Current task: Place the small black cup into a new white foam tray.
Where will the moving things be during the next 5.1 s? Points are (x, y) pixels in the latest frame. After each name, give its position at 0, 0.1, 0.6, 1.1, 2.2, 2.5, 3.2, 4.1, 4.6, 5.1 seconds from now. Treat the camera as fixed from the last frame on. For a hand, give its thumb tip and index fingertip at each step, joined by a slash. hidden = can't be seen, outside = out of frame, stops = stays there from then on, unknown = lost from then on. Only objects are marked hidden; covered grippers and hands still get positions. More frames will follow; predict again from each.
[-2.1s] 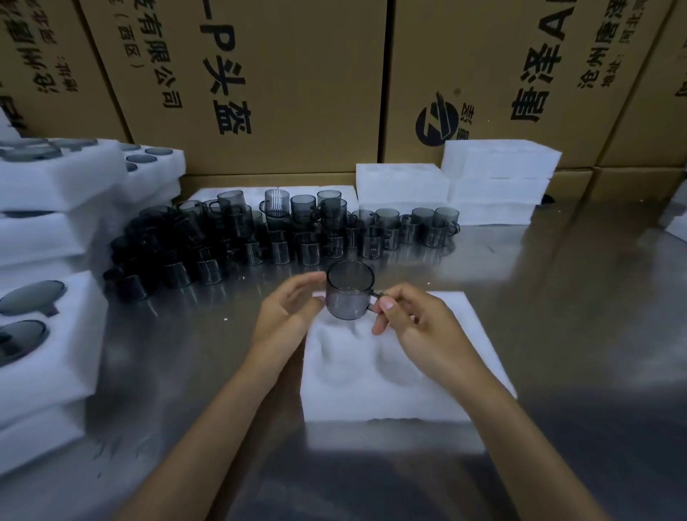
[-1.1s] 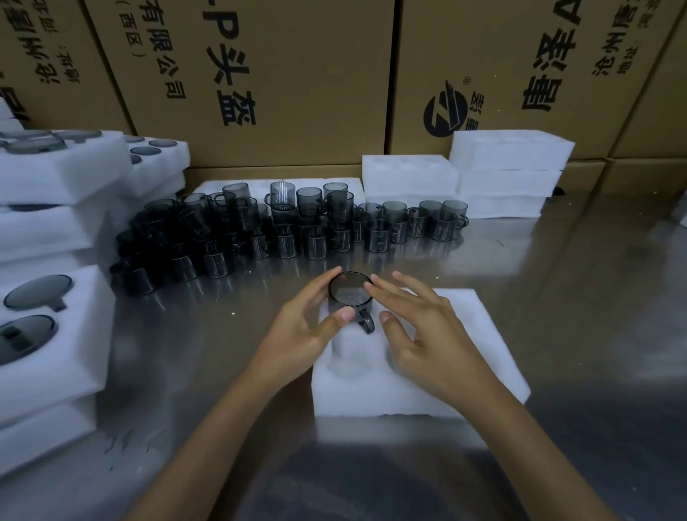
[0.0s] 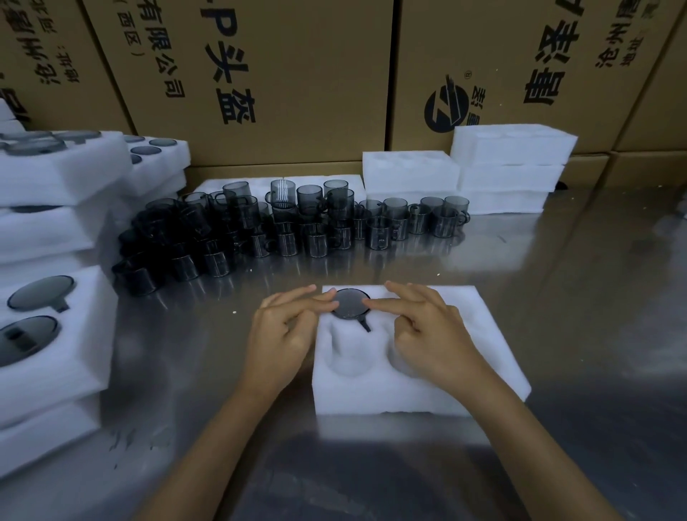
small black glass cup: (340, 204) (340, 204) (340, 204) (347, 202) (418, 287) (416, 294) (414, 304) (412, 296) stops
small black glass cup: (246, 212) (246, 212) (246, 212) (246, 212) (246, 212) (246, 212) (246, 212) (249, 210) (366, 225) (474, 276)
left hand: (306, 310)/(338, 303) (298, 301)/(324, 292) (300, 291)/(315, 288) (298, 289)/(314, 289) (404, 308)/(403, 252) (402, 310)/(396, 255) (389, 316)/(389, 281) (250, 221)/(245, 212) (350, 237)/(355, 232) (449, 277)/(462, 255)
right hand: (403, 319)/(361, 298) (403, 313)/(365, 287) (351, 207)/(339, 187) (345, 208)/(355, 204) (445, 297)/(430, 264) (441, 305)/(423, 268) (434, 318)/(410, 290) (474, 286)/(460, 281) (479, 287)/(469, 279) (495, 280)/(468, 250)

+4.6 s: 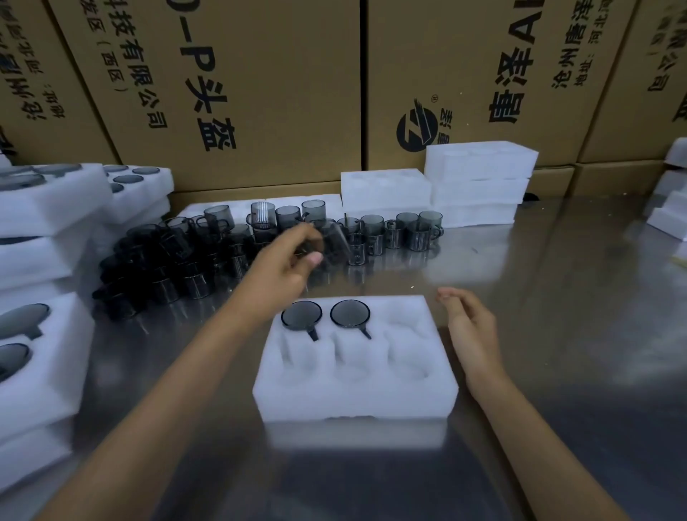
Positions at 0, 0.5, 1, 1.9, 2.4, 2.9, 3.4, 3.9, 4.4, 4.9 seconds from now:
small black glass cup: (330, 243) (425, 287) (408, 292) (406, 302) (405, 306) (401, 312) (372, 313) stops
small black glass cup: (177, 245) (177, 245) (177, 245) (177, 245) (177, 245) (177, 245) (177, 245) (174, 238) (241, 233) (378, 343)
left hand: (317, 255)/(321, 250) (405, 289)/(417, 267) (389, 283)/(393, 256) (391, 300)/(395, 268) (372, 307)/(387, 308) (358, 319)/(377, 323) (306, 271)/(322, 244) (190, 251)/(158, 235) (246, 244)/(243, 240) (385, 367)/(388, 307)
right hand: (445, 297)/(435, 290) (447, 290)/(427, 262) (394, 310)/(436, 294) (425, 304)/(413, 277) (419, 314)/(407, 282) (434, 318)/(412, 316) (406, 318)/(406, 286) (404, 306)/(400, 289) (401, 308)/(396, 294) (398, 316)/(388, 302)

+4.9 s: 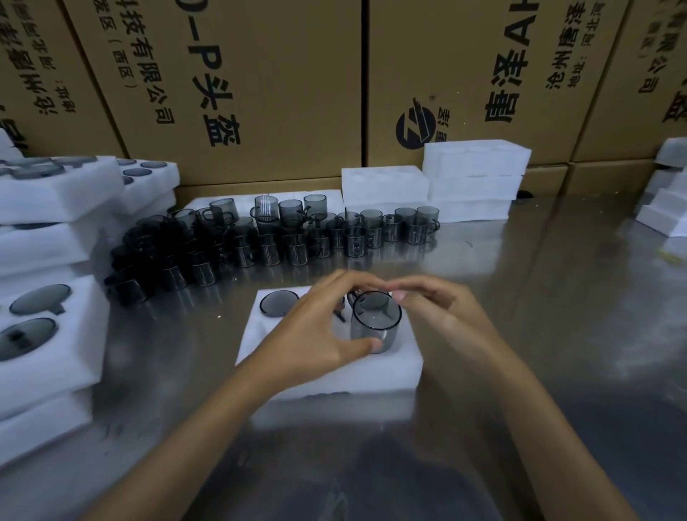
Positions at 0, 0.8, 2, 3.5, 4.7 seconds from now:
small black glass cup: hidden hidden hidden (327, 281) (324, 332)
left hand: (382, 342)/(385, 287) (391, 349)/(379, 307) (344, 307)/(357, 286) (322, 306)/(315, 255) (310, 335)/(320, 308)
right hand: (394, 297)/(385, 285) (405, 312)/(388, 294) (404, 307)/(401, 299) (403, 272)/(400, 251) (341, 325)/(328, 300)

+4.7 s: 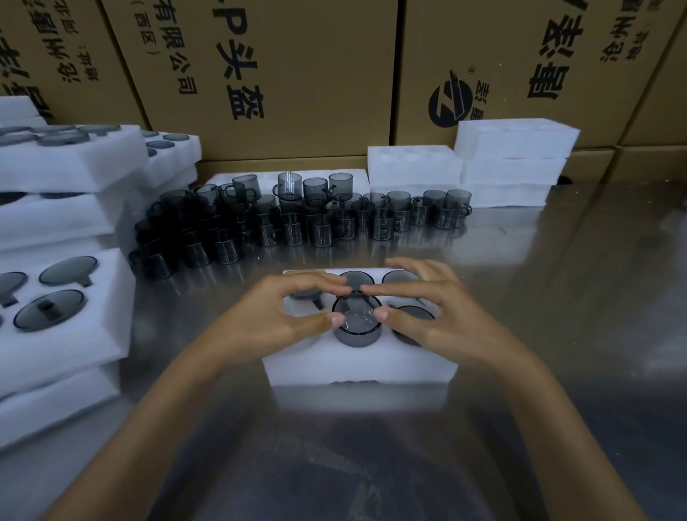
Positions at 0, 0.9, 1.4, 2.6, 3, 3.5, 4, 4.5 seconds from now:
small black glass cup: (315, 192) (315, 192) (315, 192) (302, 248) (290, 300) (293, 320) (297, 322) (297, 328)
left hand: (342, 321)/(353, 292) (344, 333)/(352, 308) (308, 202)/(309, 184) (331, 255)/(293, 231) (276, 259)/(276, 279) (285, 296)/(274, 289) (287, 309)/(277, 280) (286, 316)/(288, 291)
right hand: (376, 312)/(362, 285) (374, 319)/(357, 297) (439, 275)/(423, 273) (330, 282)/(327, 244) (301, 313)/(293, 280) (307, 324)/(296, 289) (320, 316)/(301, 291) (317, 322)/(300, 305)

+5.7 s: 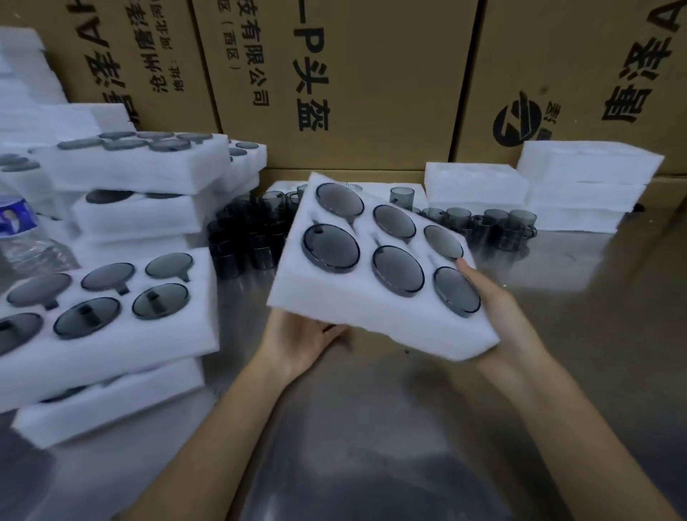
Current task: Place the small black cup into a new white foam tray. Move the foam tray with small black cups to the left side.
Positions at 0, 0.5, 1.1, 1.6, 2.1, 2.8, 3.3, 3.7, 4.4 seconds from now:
white foam tray: (384, 266) (86, 261) (174, 254) stops
white foam tray: (476, 184) (476, 184) (476, 184) (476, 184) (477, 183) (475, 170) (464, 297) (461, 303) (457, 315)
small black glass cup: (339, 200) (20, 211) (42, 230) hidden hidden hidden hidden hidden hidden
small black glass cup: (394, 221) (98, 209) (104, 225) hidden hidden hidden hidden hidden hidden
small black glass cup: (442, 242) (169, 207) (164, 221) stops
small black glass cup: (456, 290) (149, 243) (138, 252) stops
small black glass cup: (398, 270) (58, 247) (60, 260) hidden hidden hidden hidden hidden hidden
small black glass cup: (331, 247) outside hidden hidden hidden hidden hidden hidden hidden
right hand: (453, 261)/(429, 259) (175, 219)/(200, 241) (349, 240)/(341, 251) (500, 292)/(497, 292) (510, 271)/(507, 276) (518, 269)/(511, 269) (564, 271)/(542, 267) (537, 271)/(533, 269) (518, 290)/(509, 275)

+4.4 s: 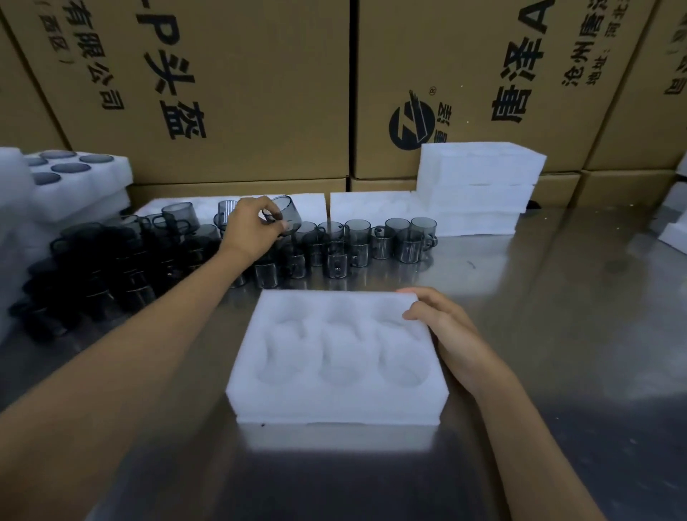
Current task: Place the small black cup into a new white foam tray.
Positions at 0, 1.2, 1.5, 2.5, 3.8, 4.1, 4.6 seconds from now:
white foam tray: (339, 356) (330, 405) stops
small black glass cup: (283, 215) (258, 336) (263, 341) (265, 359) stops
small black glass cup: (228, 214) (228, 214) (228, 214) (228, 214) (301, 247) (330, 302) (332, 326)
left hand: (282, 223)/(279, 220) (307, 322)/(281, 292) (291, 322)/(278, 296) (233, 254)/(237, 241) (296, 270)/(280, 248) (320, 305)/(313, 269) (321, 300)/(327, 290)
right hand: (403, 319)/(394, 301) (302, 321)/(287, 297) (320, 342)/(293, 307) (314, 313)/(314, 338) (351, 268)/(346, 262) (373, 289)/(368, 292) (358, 341)/(359, 347)

